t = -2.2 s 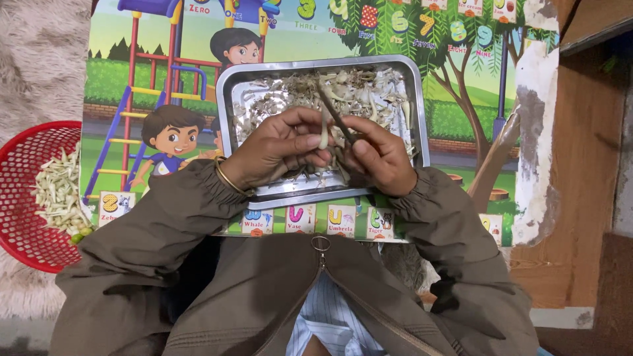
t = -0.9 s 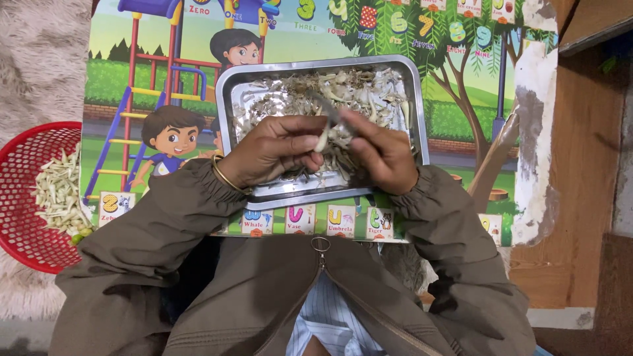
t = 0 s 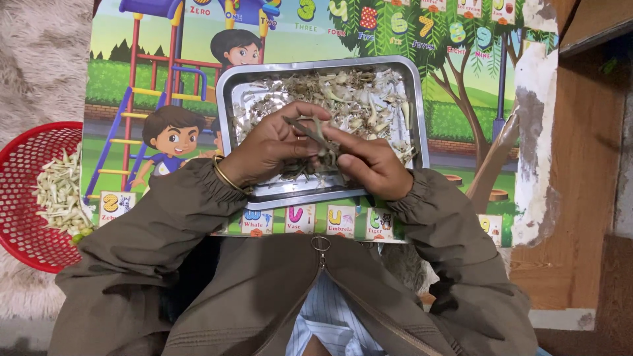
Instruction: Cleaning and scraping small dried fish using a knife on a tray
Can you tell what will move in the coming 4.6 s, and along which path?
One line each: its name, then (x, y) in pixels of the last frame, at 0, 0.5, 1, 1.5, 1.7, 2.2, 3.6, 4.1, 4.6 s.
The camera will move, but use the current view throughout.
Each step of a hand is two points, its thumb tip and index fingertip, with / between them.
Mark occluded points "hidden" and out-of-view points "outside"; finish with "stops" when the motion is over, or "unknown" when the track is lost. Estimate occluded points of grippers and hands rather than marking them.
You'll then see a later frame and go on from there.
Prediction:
knife with yellow handle: (322, 141) (338, 127) (334, 132) (380, 94) (351, 120) (333, 133) (334, 137) (323, 141) (354, 126)
small pale garlic-like clove with stem: (319, 133) (326, 144) (325, 145) (315, 125) (320, 130) (321, 133) (324, 126) stops
left hand: (317, 144)/(325, 114) (319, 145)/(321, 119) (322, 147)/(322, 125) (313, 129)/(312, 118) (315, 133)/(317, 122) (319, 143)/(317, 131) (317, 140)/(326, 118) (315, 138)/(319, 124) (319, 137)/(325, 125)
right hand: (346, 153)/(327, 123) (363, 147)/(334, 120) (354, 149)/(330, 125) (385, 113)/(368, 82) (366, 137)/(341, 110) (354, 147)/(337, 122) (350, 147)/(342, 108) (338, 153)/(327, 116) (361, 138)/(348, 105)

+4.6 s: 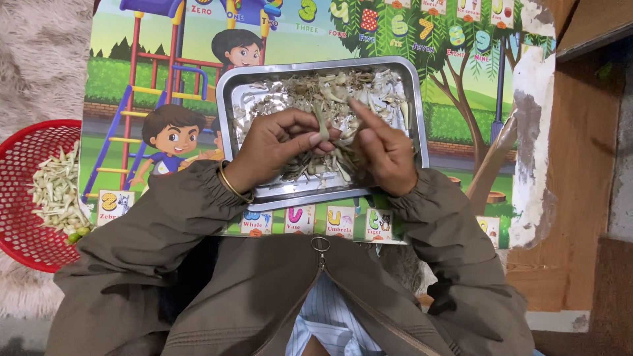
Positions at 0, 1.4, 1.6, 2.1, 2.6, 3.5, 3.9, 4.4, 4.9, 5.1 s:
knife with yellow handle: (356, 127) (343, 138) (324, 133) (329, 138) (344, 138) (332, 128) (330, 132) (329, 133) (373, 102) (390, 98)
small pale garlic-like clove with stem: (322, 127) (317, 123) (322, 126) (315, 121) (322, 139) (327, 139) (325, 139) (324, 139) (312, 122) (309, 116)
left hand: (321, 137)/(327, 126) (322, 137)/(323, 128) (324, 146)/(323, 133) (318, 136)/(317, 127) (324, 145)/(321, 141) (325, 141)/(319, 136) (324, 141)/(317, 135) (323, 141)/(318, 135) (318, 131)/(314, 124) (311, 122)/(313, 118)
right hand: (363, 138)/(350, 106) (358, 145)/(349, 107) (339, 152)/(323, 124) (345, 153)/(335, 114) (355, 143)/(345, 115) (350, 149)/(331, 123) (347, 152)/(327, 123) (344, 148)/(325, 124) (380, 119)/(369, 90) (394, 112)/(377, 88)

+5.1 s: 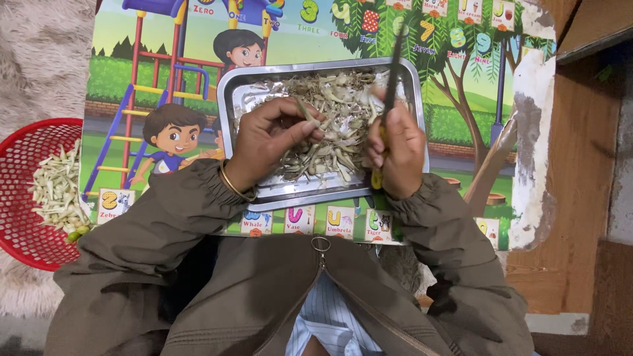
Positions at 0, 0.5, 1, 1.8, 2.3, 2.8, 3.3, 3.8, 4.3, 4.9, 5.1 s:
knife with yellow handle: (390, 99) (325, 134) (324, 133) (329, 135) (326, 139) (322, 145) (333, 133) (349, 113) (330, 133) (320, 129) (322, 126)
small pale garlic-like clove with stem: (310, 117) (310, 115) (320, 123) (322, 133) (323, 129) (322, 129) (313, 139) stops
left hand: (311, 123)/(313, 118) (315, 134)/(318, 118) (315, 137)/(324, 117) (318, 147)/(328, 122) (317, 147)/(329, 124) (315, 146)/(329, 127) (307, 142)/(329, 125) (307, 141)/(329, 123) (309, 138)/(329, 120) stops
right hand: (394, 113)/(377, 89) (343, 152)/(331, 119) (342, 149)/(329, 114) (344, 148)/(335, 115) (344, 151)/(339, 114) (339, 155)/(336, 110) (342, 146)/(335, 104) (355, 136)/(350, 103) (343, 146)/(334, 115) (335, 147)/(320, 118) (341, 144)/(325, 119)

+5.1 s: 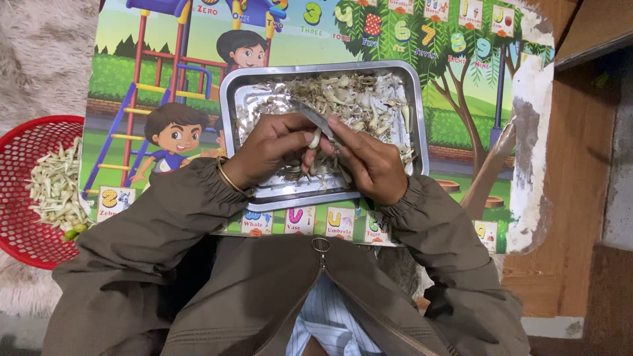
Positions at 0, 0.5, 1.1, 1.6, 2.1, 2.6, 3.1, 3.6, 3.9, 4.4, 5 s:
knife with yellow handle: (326, 129) (328, 141) (319, 144) (315, 138) (374, 107) (327, 147) (321, 133) (324, 121) (379, 110) (350, 127) (326, 135)
small pale garlic-like clove with stem: (315, 138) (319, 135) (318, 129) (318, 127) (307, 111) (324, 132) (326, 132) (322, 133) (315, 126) stops
left hand: (312, 138)/(331, 124) (311, 141)/(329, 122) (310, 141)/(329, 123) (311, 140)/(329, 126) (304, 118)/(316, 98) (311, 140)/(324, 126) (315, 143)/(325, 126) (318, 132)/(319, 113) (313, 133)/(318, 117) (317, 132)/(320, 112) (322, 141)/(316, 120)
right hand: (345, 147)/(330, 121) (339, 155)/(330, 120) (341, 160)/(327, 137) (342, 157)/(327, 138) (377, 134)/(371, 101) (344, 163)/(331, 130) (343, 155)/(328, 133) (346, 144)/(334, 121) (374, 122)/(371, 91) (358, 142)/(352, 118) (342, 155)/(327, 132)

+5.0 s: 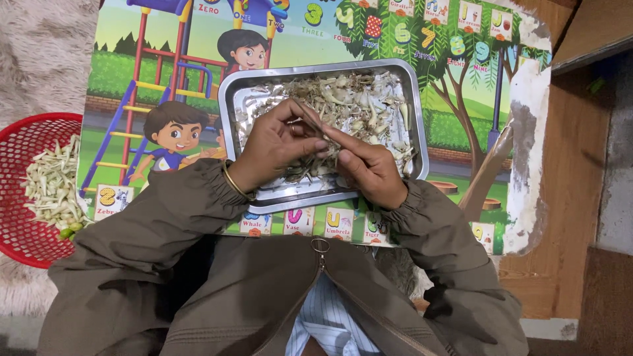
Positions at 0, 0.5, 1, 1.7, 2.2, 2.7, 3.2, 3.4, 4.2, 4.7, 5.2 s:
knife with yellow handle: (326, 135) (354, 123) (331, 139) (329, 137) (337, 136) (333, 130) (325, 132) (323, 132) (341, 127) (338, 132) (331, 132)
small pale garlic-like clove with stem: (318, 125) (316, 118) (327, 124) (331, 128) (329, 129) (312, 118) (323, 121) (323, 120) (318, 118) (321, 118) (327, 123)
left hand: (323, 141)/(317, 120) (318, 131)/(324, 120) (318, 140)/(328, 119) (320, 142)/(329, 123) (322, 142)/(331, 124) (303, 108)/(307, 110) (311, 130)/(307, 121) (313, 130)/(310, 119) (313, 126)/(306, 124) (310, 126)/(300, 124) (316, 128)/(323, 122)
right hand: (342, 155)/(327, 133) (365, 132)/(352, 111) (350, 152)/(346, 113) (350, 156)/(342, 123) (354, 150)/(344, 118) (350, 150)/(338, 118) (342, 153)/(340, 111) (342, 152)/(341, 113) (351, 146)/(348, 110) (348, 149)/(342, 111) (353, 152)/(338, 123)

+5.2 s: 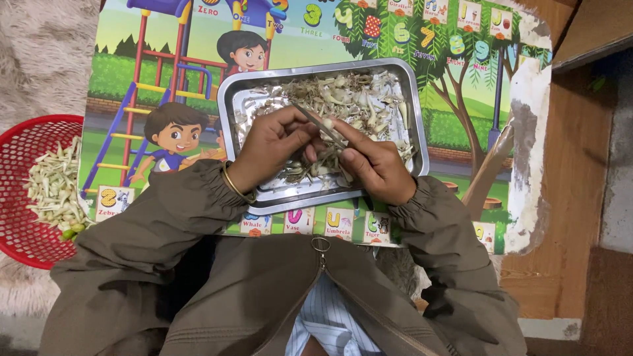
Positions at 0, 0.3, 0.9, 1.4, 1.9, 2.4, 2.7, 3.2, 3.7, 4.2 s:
knife with yellow handle: (329, 133) (385, 103) (322, 135) (323, 131) (322, 130) (320, 128) (320, 129) (322, 129) (322, 135) (348, 104)
left hand: (314, 128)/(321, 123) (316, 128)/(322, 125) (315, 133)/(325, 119) (311, 127)/(318, 114) (310, 125)/(312, 113) (311, 127)/(309, 112) (310, 128)/(308, 122) (309, 127)/(306, 123) (313, 126)/(308, 119) (315, 128)/(314, 119)
right hand: (352, 152)/(336, 124) (384, 132)/(375, 96) (341, 153)/(338, 114) (340, 150)/(330, 116) (336, 149)/(329, 113) (335, 148)/(329, 111) (341, 147)/(335, 116) (339, 150)/(333, 115) (339, 155)/(338, 113) (357, 129)/(347, 94)

